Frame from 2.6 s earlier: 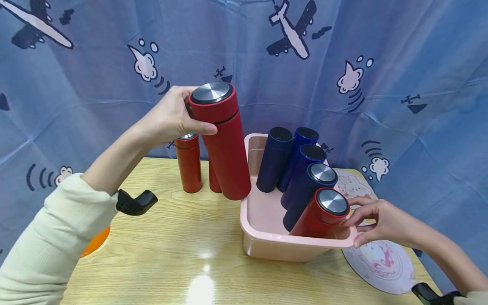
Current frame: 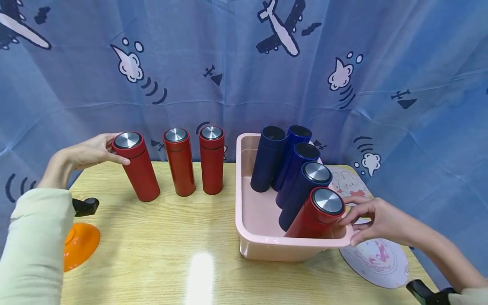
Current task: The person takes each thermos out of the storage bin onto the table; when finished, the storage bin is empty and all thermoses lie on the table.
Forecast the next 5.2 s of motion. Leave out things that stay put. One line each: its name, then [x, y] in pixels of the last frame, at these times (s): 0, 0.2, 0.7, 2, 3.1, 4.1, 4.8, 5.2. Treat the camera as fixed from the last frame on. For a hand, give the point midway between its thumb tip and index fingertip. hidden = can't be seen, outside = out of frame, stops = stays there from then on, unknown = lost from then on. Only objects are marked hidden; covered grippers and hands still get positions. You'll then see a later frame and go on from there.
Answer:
left hand: [142, 152] [143, 152] [138, 150] [143, 157] [133, 160] [207, 184] [282, 201] [324, 194]

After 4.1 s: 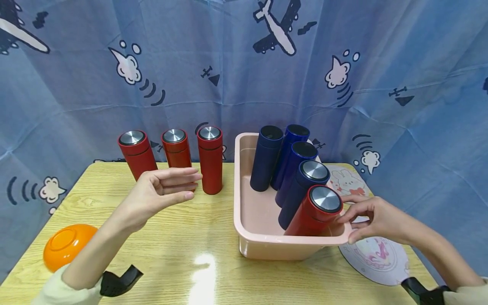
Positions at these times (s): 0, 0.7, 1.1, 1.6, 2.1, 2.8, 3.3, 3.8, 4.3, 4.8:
red thermos with silver lid: [312, 215] [312, 215] [312, 215] [314, 216] [319, 219] [318, 219] [316, 218] [310, 216] [288, 199] [270, 179]
left hand: [205, 183] [279, 199] [321, 191] [334, 193] [336, 206] [330, 217] [332, 219] [323, 216] [303, 192] [285, 160]

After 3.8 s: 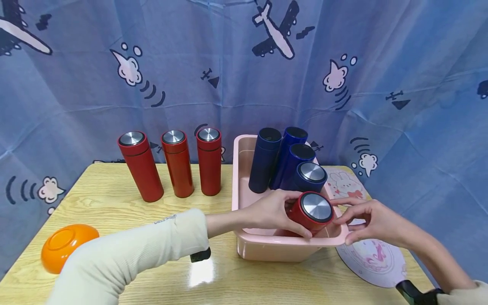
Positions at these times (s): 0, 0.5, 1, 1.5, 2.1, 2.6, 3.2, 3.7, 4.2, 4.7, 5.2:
red thermos with silver lid: [307, 217] [285, 200] [267, 181] [249, 162] [206, 149] [191, 168] [191, 187] [193, 193] [203, 189] [209, 186] [209, 185]
left hand: [320, 217] [301, 193] [282, 161] [259, 139] [211, 127] [196, 150] [201, 175] [204, 180] [214, 175] [223, 173] [222, 172]

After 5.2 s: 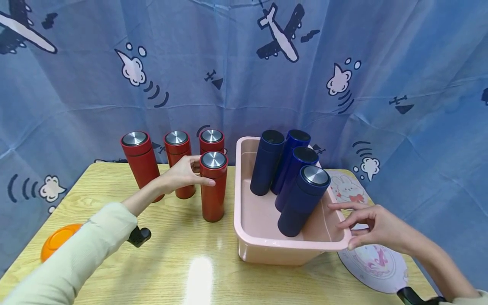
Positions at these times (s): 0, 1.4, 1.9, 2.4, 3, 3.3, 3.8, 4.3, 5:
red thermos with silver lid: [213, 187] [216, 175] stops
left hand: [225, 174] [216, 167] [200, 172] [202, 176] [246, 178] [282, 177] [323, 152] [337, 154] [337, 168]

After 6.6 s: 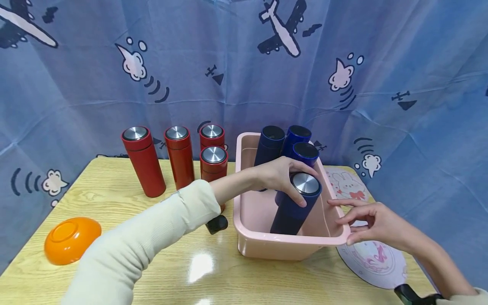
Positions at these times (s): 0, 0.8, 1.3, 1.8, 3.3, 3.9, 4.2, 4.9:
navy thermos with silver lid: [295, 208] [295, 209] [299, 206] [292, 192] [258, 154] [221, 152] [204, 163] [175, 190]
left hand: [320, 190] [312, 199] [316, 196] [310, 181] [273, 134] [233, 128] [214, 142] [184, 176]

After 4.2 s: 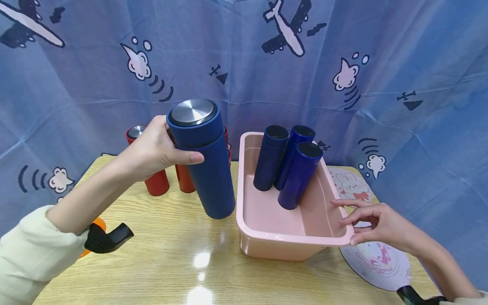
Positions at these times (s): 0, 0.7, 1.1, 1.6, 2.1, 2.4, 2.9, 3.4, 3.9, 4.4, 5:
navy thermos with silver lid: [207, 162] [180, 189] [172, 197] [176, 192] [179, 183] [181, 181] [183, 180] [185, 184] stops
left hand: [218, 141] [188, 174] [182, 185] [185, 179] [188, 173] [189, 172] [191, 171] [179, 163] [159, 159] [167, 161] [251, 157]

